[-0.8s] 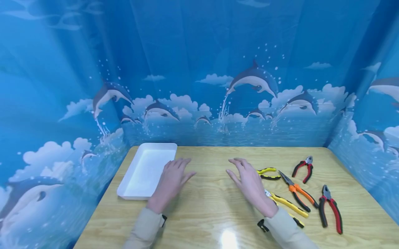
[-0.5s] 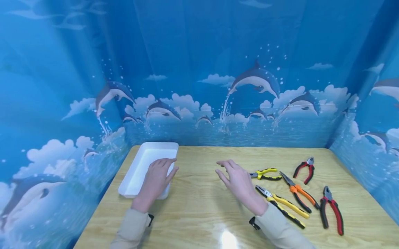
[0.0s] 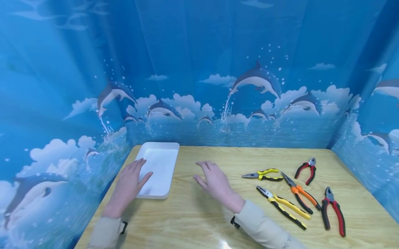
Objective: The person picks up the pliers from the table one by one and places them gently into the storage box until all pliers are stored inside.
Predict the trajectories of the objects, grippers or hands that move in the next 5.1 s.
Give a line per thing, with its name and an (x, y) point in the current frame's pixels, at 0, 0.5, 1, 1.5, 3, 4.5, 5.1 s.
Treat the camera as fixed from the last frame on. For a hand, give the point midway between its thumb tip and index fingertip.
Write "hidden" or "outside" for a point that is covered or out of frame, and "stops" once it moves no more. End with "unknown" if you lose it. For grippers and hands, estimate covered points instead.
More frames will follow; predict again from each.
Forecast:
white plastic tray: (152, 169) (152, 169) (152, 170) (152, 170) (159, 170) (164, 171) (167, 172)
left hand: (147, 167) (136, 176) (135, 179) (134, 180) (139, 182) (146, 183) (148, 183)
right hand: (194, 170) (177, 174) (167, 178) (167, 181) (174, 182) (179, 183) (182, 184)

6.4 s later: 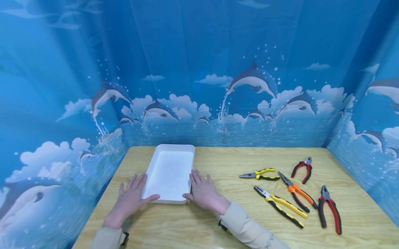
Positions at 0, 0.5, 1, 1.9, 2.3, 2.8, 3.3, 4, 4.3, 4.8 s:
white plastic tray: (169, 173) (170, 173) (173, 173) (177, 173) (178, 173) (179, 173) (180, 173) (182, 173) (183, 174) (186, 173)

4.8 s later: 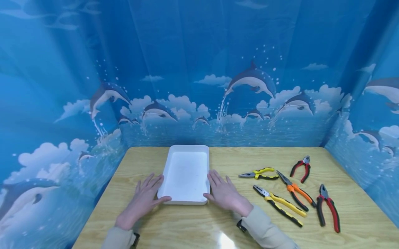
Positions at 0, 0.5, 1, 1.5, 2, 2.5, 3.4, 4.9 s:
white plastic tray: (186, 174) (190, 174) (193, 174) (197, 174) (201, 175) (203, 175) hidden hidden

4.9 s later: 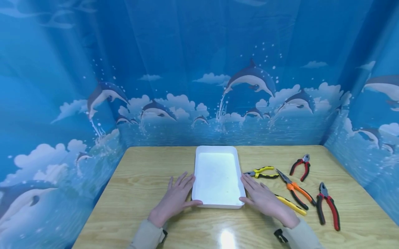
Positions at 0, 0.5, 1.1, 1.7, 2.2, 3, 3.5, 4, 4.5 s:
small yellow needle-nose pliers: (259, 173) (261, 172) (262, 171) (262, 171) (260, 172) (261, 172) (261, 168) (265, 162) (261, 159)

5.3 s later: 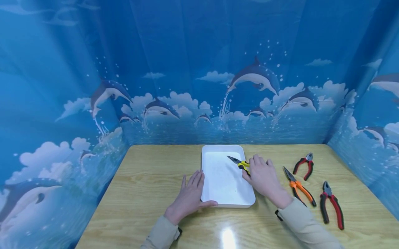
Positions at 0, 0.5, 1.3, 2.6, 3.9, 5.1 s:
small yellow needle-nose pliers: (244, 165) (235, 173) (221, 183) (221, 186) (213, 183) (209, 184)
right hand: (248, 170) (239, 178) (226, 187) (234, 191) (220, 195) (216, 185)

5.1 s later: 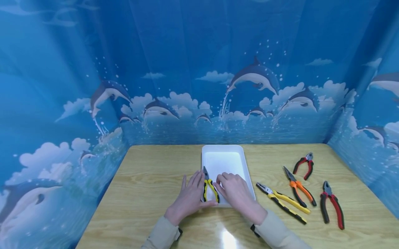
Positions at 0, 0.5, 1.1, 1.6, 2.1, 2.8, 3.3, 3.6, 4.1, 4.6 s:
large yellow and black combination pliers: (281, 200) (281, 200) (281, 200) (281, 200) (278, 198) (278, 198) (277, 187) (276, 181) (272, 176) (258, 173)
right hand: (216, 185) (231, 182) (261, 181) (276, 192) (279, 202) (278, 200) (278, 189) (276, 183) (272, 178) (258, 176)

